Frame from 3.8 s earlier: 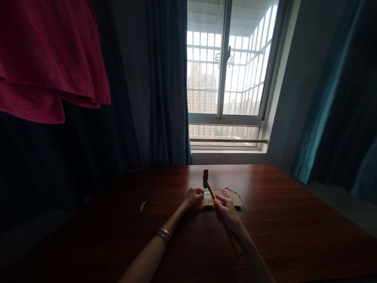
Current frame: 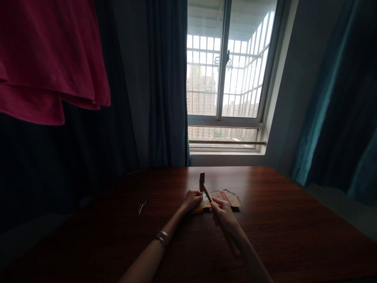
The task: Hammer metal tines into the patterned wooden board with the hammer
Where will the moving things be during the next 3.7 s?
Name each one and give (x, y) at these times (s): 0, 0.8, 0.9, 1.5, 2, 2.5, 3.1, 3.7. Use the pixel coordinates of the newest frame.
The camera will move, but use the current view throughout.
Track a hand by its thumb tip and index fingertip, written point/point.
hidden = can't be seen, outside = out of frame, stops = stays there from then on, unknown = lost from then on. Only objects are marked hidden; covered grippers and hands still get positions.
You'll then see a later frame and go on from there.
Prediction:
wooden-handled hammer: (210, 197) (210, 197) (212, 196) (241, 205) (251, 210) (251, 212) stops
left hand: (203, 196)/(203, 196) (203, 196)/(204, 197) (203, 198)/(204, 195) (203, 211)/(200, 191) (195, 215)/(195, 193) (196, 215)/(195, 192) (184, 195)/(184, 193) (149, 206)/(149, 205)
right hand: (211, 200)/(208, 197) (212, 202)/(210, 197) (214, 201)/(212, 196) (241, 211)/(242, 204) (252, 218)/(250, 209) (252, 218)/(251, 216) (252, 219)/(251, 216) (254, 218)/(252, 213)

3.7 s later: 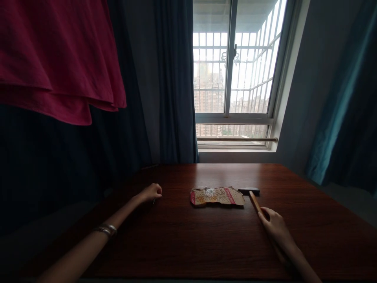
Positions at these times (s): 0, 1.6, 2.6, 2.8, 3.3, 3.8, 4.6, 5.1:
thin metal tine: (159, 194) hidden (214, 186) (209, 185) (209, 188) stops
right hand: (261, 213)/(260, 209) (224, 204)/(221, 203) (213, 187)/(212, 187) (211, 185)/(209, 185) (211, 187)/(209, 186) (210, 187)/(208, 188) (208, 188)/(208, 190) (230, 183)/(229, 181)

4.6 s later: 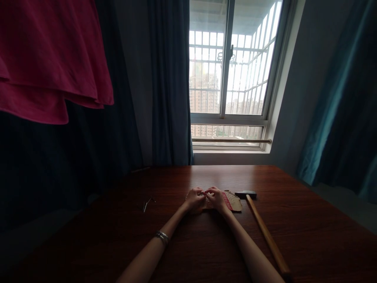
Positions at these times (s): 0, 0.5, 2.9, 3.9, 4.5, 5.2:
wooden-handled hammer: (257, 216) (257, 216) hidden (215, 198) stops
right hand: (205, 193)/(204, 195) (228, 187)/(226, 185) unknown

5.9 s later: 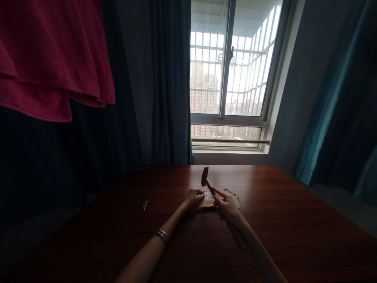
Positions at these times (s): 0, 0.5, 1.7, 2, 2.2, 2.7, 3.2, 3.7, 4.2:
wooden-handled hammer: (214, 194) (215, 194) (214, 197) (214, 197) (213, 196) (213, 197) (214, 197) (228, 200) hidden
left hand: (204, 196)/(204, 196) (204, 198)/(205, 194) (204, 196)/(205, 196) (204, 196)/(204, 196) (204, 196)/(205, 196) (204, 196)/(204, 196) (204, 196)/(204, 196) (196, 190)/(200, 182) (193, 192)/(197, 191)
right hand: (214, 196)/(212, 187) (215, 195)/(213, 187) (214, 199)/(212, 190) (214, 199)/(212, 191) (214, 199)/(212, 191) (214, 199)/(212, 190) (214, 199)/(212, 191) (226, 202)/(227, 193) unknown

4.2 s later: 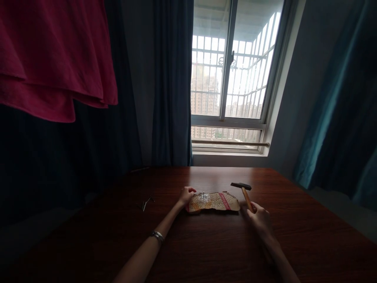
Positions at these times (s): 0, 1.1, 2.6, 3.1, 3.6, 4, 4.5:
wooden-handled hammer: hidden (251, 212) (253, 216) (253, 216) (253, 216) (255, 219) (255, 219)
thin metal tine: hidden hidden hidden hidden (138, 203) (169, 189) (204, 211)
left hand: (193, 193)/(196, 192) (193, 193)/(196, 193) (141, 207)/(136, 204) unknown

